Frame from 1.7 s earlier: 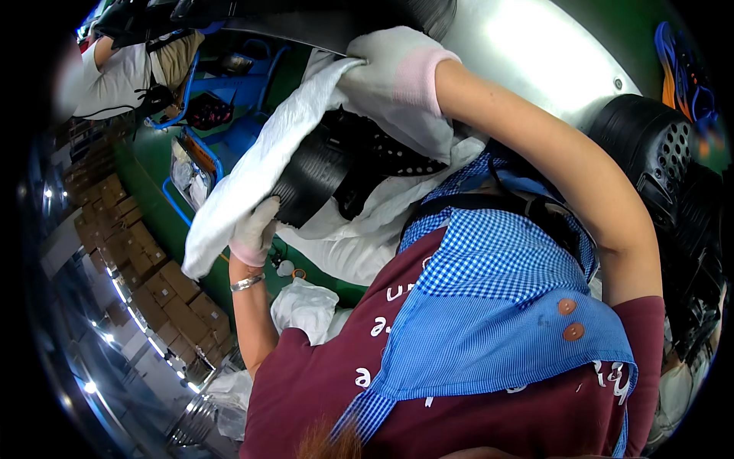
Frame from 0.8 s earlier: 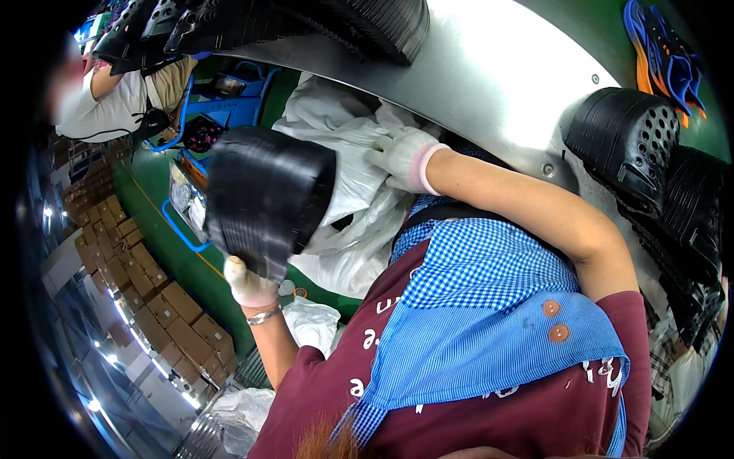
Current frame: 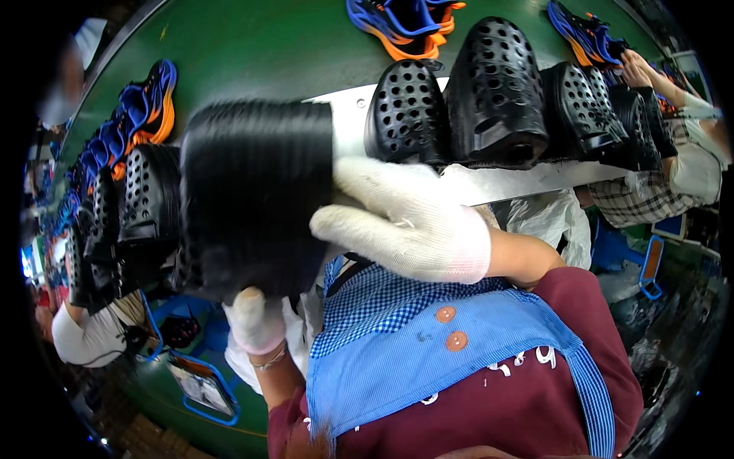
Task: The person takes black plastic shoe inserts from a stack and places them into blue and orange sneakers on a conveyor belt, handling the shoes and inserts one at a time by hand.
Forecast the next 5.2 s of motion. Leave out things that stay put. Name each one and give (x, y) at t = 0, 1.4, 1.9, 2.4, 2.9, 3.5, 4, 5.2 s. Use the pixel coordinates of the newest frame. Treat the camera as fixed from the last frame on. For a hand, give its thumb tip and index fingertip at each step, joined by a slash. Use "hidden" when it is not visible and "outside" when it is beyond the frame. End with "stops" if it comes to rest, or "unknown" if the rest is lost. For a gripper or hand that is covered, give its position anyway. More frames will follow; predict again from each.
stack of black shoe inserts: (255, 197) (437, 86) (432, 86) (449, 77) (445, 78) (445, 78) (453, 112) (432, 125)
blue and orange sneaker: (390, 29) (390, 29) (390, 29) (390, 29) (340, 1) (372, 13) (365, 5) outside
blue and orange sneaker: (434, 14) (434, 14) (434, 14) (434, 14) (434, 14) (428, 15) (395, 6) (395, 6)
black perforated shoe insert: hidden hidden hidden hidden hidden hidden (443, 93) (309, 35)
left hand: (252, 297)/(226, 243) (433, 173)/(426, 100) (404, 185)/(408, 103) (322, 39)/(320, 18) (361, 18)/outside (378, 32)/(378, 7) (348, 33)/(352, 23) outside
right hand: (316, 224)/(349, 220) (555, 93)/(544, 76) (457, 181)/(476, 141) (439, 143)/(448, 141) (423, 143)/(434, 139) (460, 177)/(472, 162) (499, 165)/(524, 123) (359, 57)/(398, 36)

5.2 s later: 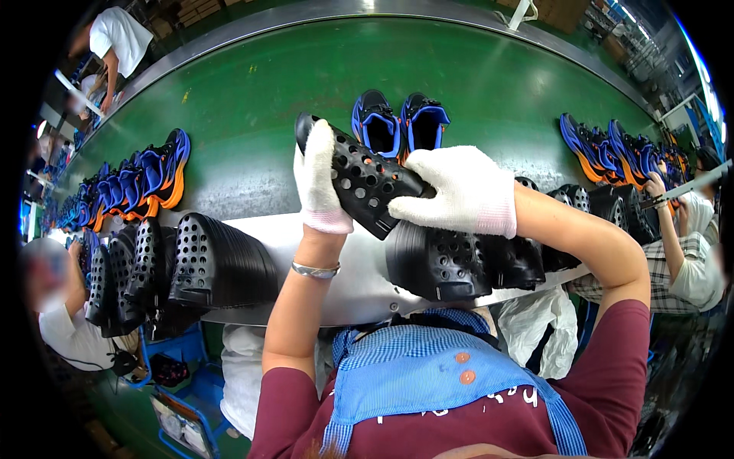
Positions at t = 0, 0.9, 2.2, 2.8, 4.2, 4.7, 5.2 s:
blue and orange sneaker: (376, 124) (383, 157) (351, 144) (346, 142) (386, 136) (386, 132) (381, 131)
black perforated shoe insert: (361, 178) (397, 134) hidden hidden (474, 230) hidden hidden
left hand: (314, 125)/(331, 127) (383, 108)/(372, 118) (405, 182)/(393, 175) (390, 188)/(379, 166) (382, 164)/(383, 153) (385, 159)/(382, 150) (376, 163)/(373, 142)
right hand: (398, 208)/(425, 186) (412, 129)/(440, 130) (373, 151)/(378, 148) (364, 146)/(367, 144) (474, 298)/(491, 242) (595, 262)/(605, 243) (578, 274)/(595, 246)

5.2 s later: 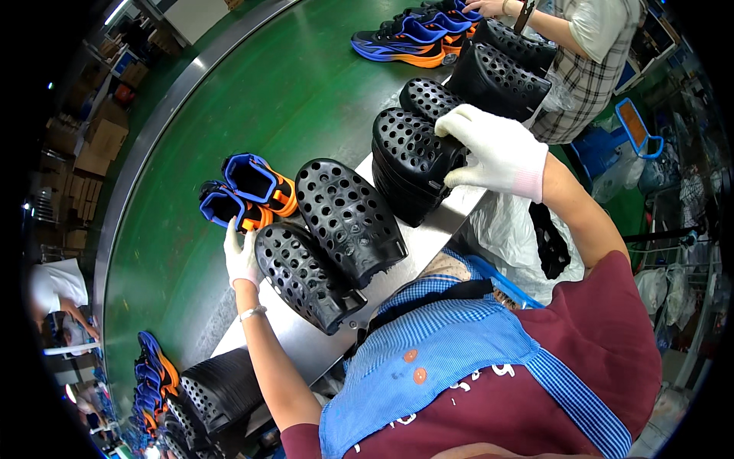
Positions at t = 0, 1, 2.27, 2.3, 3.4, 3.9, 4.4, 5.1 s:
blue and orange sneaker: (233, 208) hidden (206, 229) (207, 228) (213, 237) (214, 233) (208, 239) (188, 259)
black perforated shoe insert: (413, 147) (180, 284) hidden hidden hidden hidden hidden hidden
black perforated shoe insert: (434, 100) (434, 100) (434, 100) (434, 100) (434, 100) (434, 100) (444, 104) (260, 144)
left hand: (251, 231)/(238, 217) (142, 265)/(161, 226) (253, 229)/(245, 226) (253, 228)/(245, 227) (253, 236)/(250, 237) (236, 242)/(223, 235) (228, 257)/(208, 242) (221, 233)/(201, 201)
right hand: (453, 176)/(447, 134) (223, 272)/(207, 224) (233, 221)/(233, 215) (234, 221)/(234, 216) (206, 247)/(209, 237) (446, 80)/(447, 71) (464, 136)/(475, 106) (330, 153)/(309, 91)

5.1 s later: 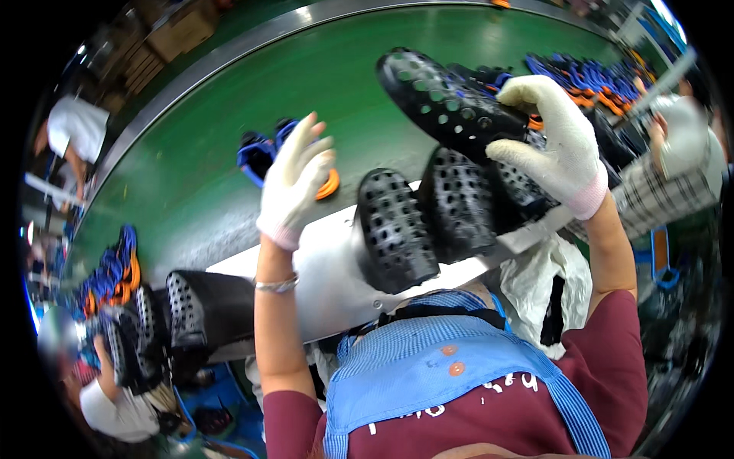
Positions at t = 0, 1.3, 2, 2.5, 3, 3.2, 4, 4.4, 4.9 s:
blue and orange sneaker: (260, 161) (260, 161) (260, 161) (260, 161) (260, 161) (240, 168) (245, 166) (267, 162) (261, 162)
blue and orange sneaker: (307, 158) (295, 150) (285, 160) (285, 161) (285, 162) (292, 159) (279, 148) (304, 144) (301, 143)
blue and orange sneaker: (476, 97) (476, 97) (476, 97) (476, 97) (476, 97) (469, 98) (433, 103) (375, 129) (372, 122)
blue and orange sneaker: (521, 101) (521, 101) (521, 101) (521, 101) (521, 101) (514, 109) (474, 128) (423, 125) (412, 117)
black perforated shoe insert: (450, 106) (304, 149) hidden hidden hidden hidden hidden hidden hidden
left hand: (325, 158)/(311, 121) (329, 172)/(325, 165) (326, 181)/(321, 184) (319, 184)/(311, 191) (313, 181)/(301, 182) (301, 179)/(283, 166) (289, 164)/(277, 170) (310, 171)/(297, 170) (306, 168)/(296, 150)
right hand: (494, 146)/(507, 96) (301, 142)/(322, 130) (273, 159)/(276, 157) (276, 162)/(272, 158) (444, 61)/(463, 58) (510, 101)/(514, 96) (452, 105)/(455, 101) (403, 143)/(410, 140) (476, 131)/(472, 122)

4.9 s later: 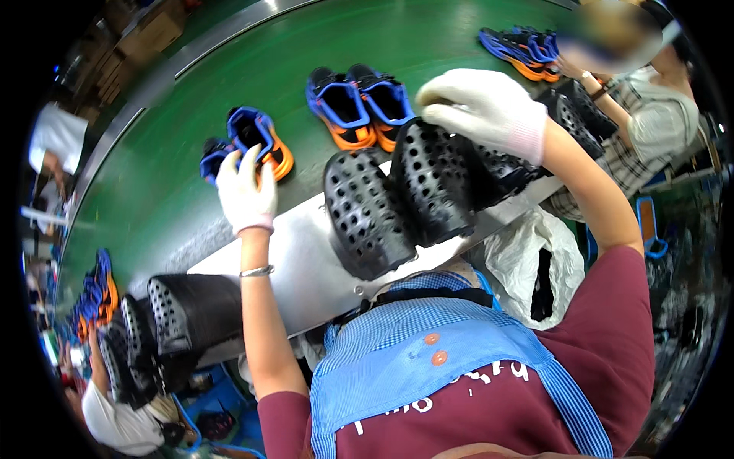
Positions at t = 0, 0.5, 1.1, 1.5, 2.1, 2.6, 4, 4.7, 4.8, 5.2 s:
blue and orange sneaker: (220, 164) (174, 218) stops
blue and orange sneaker: (259, 140) (194, 189) stops
blue and orange sneaker: (341, 109) (341, 109) (341, 109) (341, 109) (341, 109) hidden (297, 163) (282, 153) stops
black perforated shoe insert: (434, 178) (393, 162) (408, 174) (287, 212) (261, 182) (232, 156) (341, 109) (280, 155) (274, 155) (265, 154)
left hand: (267, 164)/(256, 147) (298, 203)/(289, 192) (291, 198)/(286, 183) (215, 158)/(272, 125) (194, 141)/(224, 126) (169, 123)/(190, 122) (257, 120)/(259, 132) (296, 187)/(284, 175) (299, 181)/(287, 173) (296, 178)/(284, 171)
right hand: (431, 112)/(429, 103) (406, 252)/(369, 209) (422, 255)/(398, 197) (351, 264)/(313, 214) (306, 209)/(304, 162) (251, 175)/(280, 143) (350, 87)/(360, 106) (269, 143)/(300, 136) (265, 149)/(293, 129) (253, 145)/(285, 140)

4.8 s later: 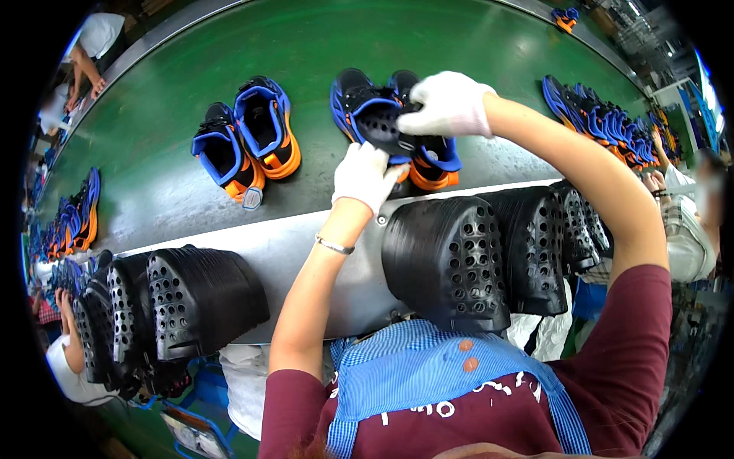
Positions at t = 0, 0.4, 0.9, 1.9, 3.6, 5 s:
blue and orange sneaker: (364, 120) (358, 119) (365, 117) (379, 119) (342, 120) (357, 123)
black perforated shoe insert: (390, 130) (383, 125) (579, 108) (617, 190) (376, 121) hidden
left hand: (404, 170)/(388, 154) (399, 164)/(385, 150) (391, 167)/(382, 152) (370, 164)/(362, 151) (399, 161)/(385, 150) (385, 165)/(367, 168)
right hand: (402, 124)/(431, 115) (391, 112)/(422, 123) (619, 129)/(603, 134) (631, 222)/(618, 227) (386, 120)/(405, 106) (562, 214)/(562, 186)

